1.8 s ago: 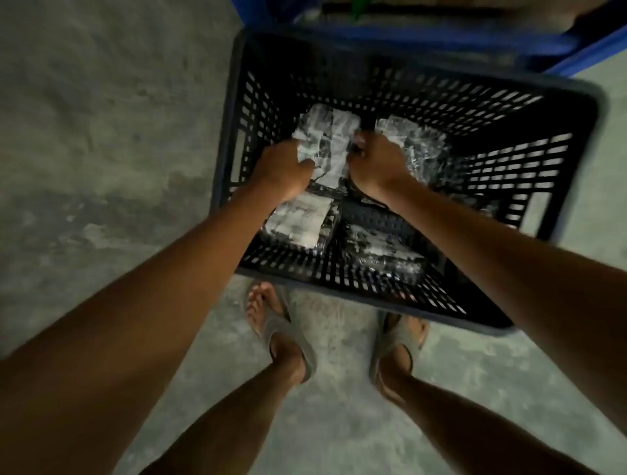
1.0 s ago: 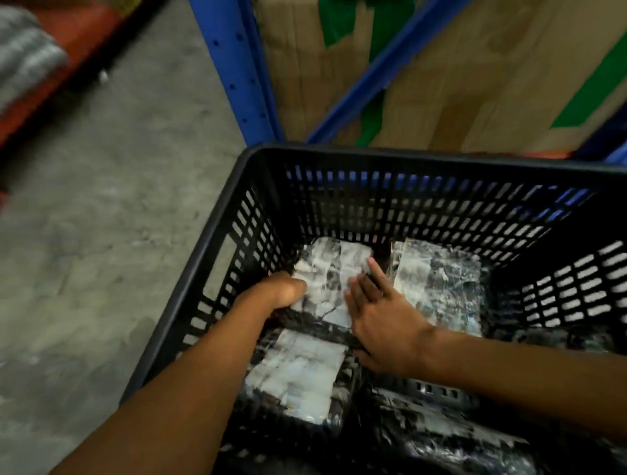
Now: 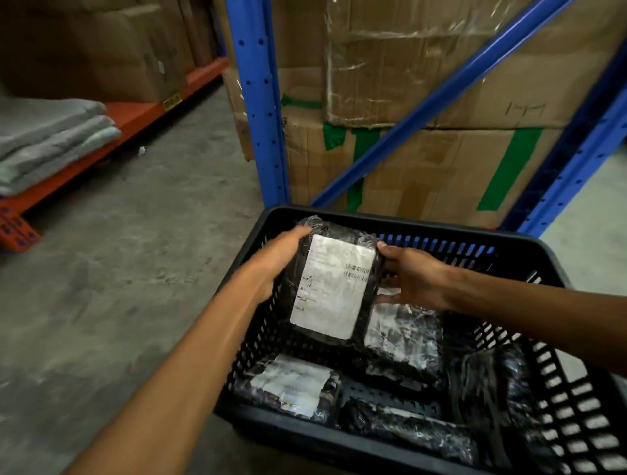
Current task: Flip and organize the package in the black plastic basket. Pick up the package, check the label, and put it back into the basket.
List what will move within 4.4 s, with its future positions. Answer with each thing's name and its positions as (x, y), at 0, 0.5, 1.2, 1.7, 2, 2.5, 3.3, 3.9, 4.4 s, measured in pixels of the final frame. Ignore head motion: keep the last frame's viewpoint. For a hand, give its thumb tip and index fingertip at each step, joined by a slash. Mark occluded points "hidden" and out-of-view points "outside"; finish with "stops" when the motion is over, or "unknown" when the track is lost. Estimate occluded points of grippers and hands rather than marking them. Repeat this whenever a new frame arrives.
black wrapped package with white label: (331, 284) (315, 300) (316, 318) (318, 358) stops
black wrapped package with white label: (291, 388) (291, 388) (291, 388) (294, 387) (292, 385) (293, 386) (327, 329) (322, 294) (315, 310)
left hand: (312, 231)/(317, 246) (306, 283)/(290, 279) (305, 311)/(293, 297) (256, 400)/(259, 378) (252, 388)/(263, 374) (255, 386)/(270, 367) (296, 274)/(291, 287) (298, 280)/(297, 274) (293, 295)/(293, 269)
right hand: (376, 246)/(365, 261) (339, 296)/(343, 287) (331, 319)/(338, 300) (329, 415)/(318, 388) (326, 406)/(319, 393) (328, 408)/(321, 395) (365, 284)/(343, 299) (328, 285)/(341, 284) (336, 314)/(356, 293)

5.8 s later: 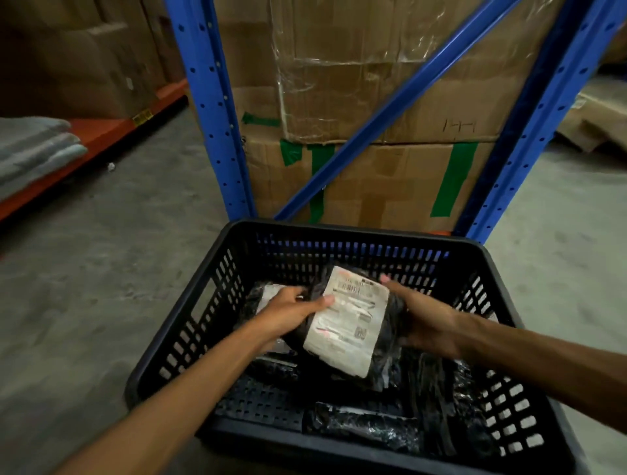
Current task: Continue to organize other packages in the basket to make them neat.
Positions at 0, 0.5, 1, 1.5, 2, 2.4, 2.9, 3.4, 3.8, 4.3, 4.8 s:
black wrapped package with white label: (350, 320) (279, 299) (274, 297) stops
black wrapped package with white label: (377, 377) (377, 377) (377, 377) (364, 337) (368, 326) (377, 315) (364, 333) (361, 334) (366, 381) stops
black wrapped package with wide white label: (362, 428) (362, 428) (362, 428) (362, 428) (362, 428) (362, 428) (362, 428) (362, 428) (363, 423) (373, 344) (365, 335)
left hand: (335, 300)/(322, 297) (263, 282)/(260, 279) (322, 300)/(327, 277) (323, 375)/(340, 326) (345, 354)/(346, 331) (358, 262)/(350, 282) (360, 324)/(337, 314) (357, 340)/(353, 326) (335, 440)/(334, 429) (333, 287)/(341, 312) (342, 326)/(334, 321)
right hand: (374, 286)/(364, 300) (291, 291)/(298, 280) (364, 324)/(368, 308) (370, 377)/(369, 329) (386, 345)/(376, 317) (411, 283)/(399, 286) (380, 337)/(381, 316) (377, 347)/(382, 320) (390, 447)/(378, 430) (401, 281)/(386, 308) (379, 334)/(381, 318)

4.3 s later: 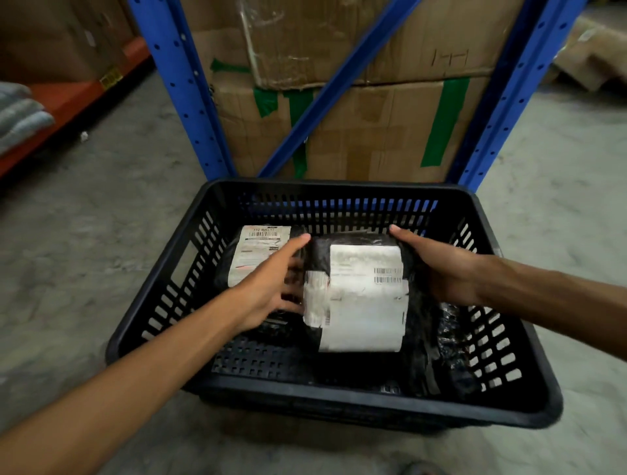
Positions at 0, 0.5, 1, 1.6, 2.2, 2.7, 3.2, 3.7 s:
black wrapped package with wide white label: (359, 296) (354, 289) (349, 279) stops
black wrapped package with wrinkled label: (443, 345) (443, 345) (443, 345) (437, 348) (435, 351) (410, 324) (374, 247) (357, 257)
left hand: (315, 241)/(326, 266) (331, 282)/(323, 278) (338, 284)/(319, 243) (419, 405)/(413, 393) (421, 405)/(414, 372) (410, 360)/(395, 336) (311, 183)/(322, 224) (339, 257)/(316, 245)
right hand: (387, 231)/(373, 260) (368, 287)/(369, 272) (378, 277)/(381, 258) (454, 354)/(423, 334) (453, 369)/(414, 343) (431, 315)/(395, 293) (416, 231)/(392, 224) (375, 251)/(381, 253)

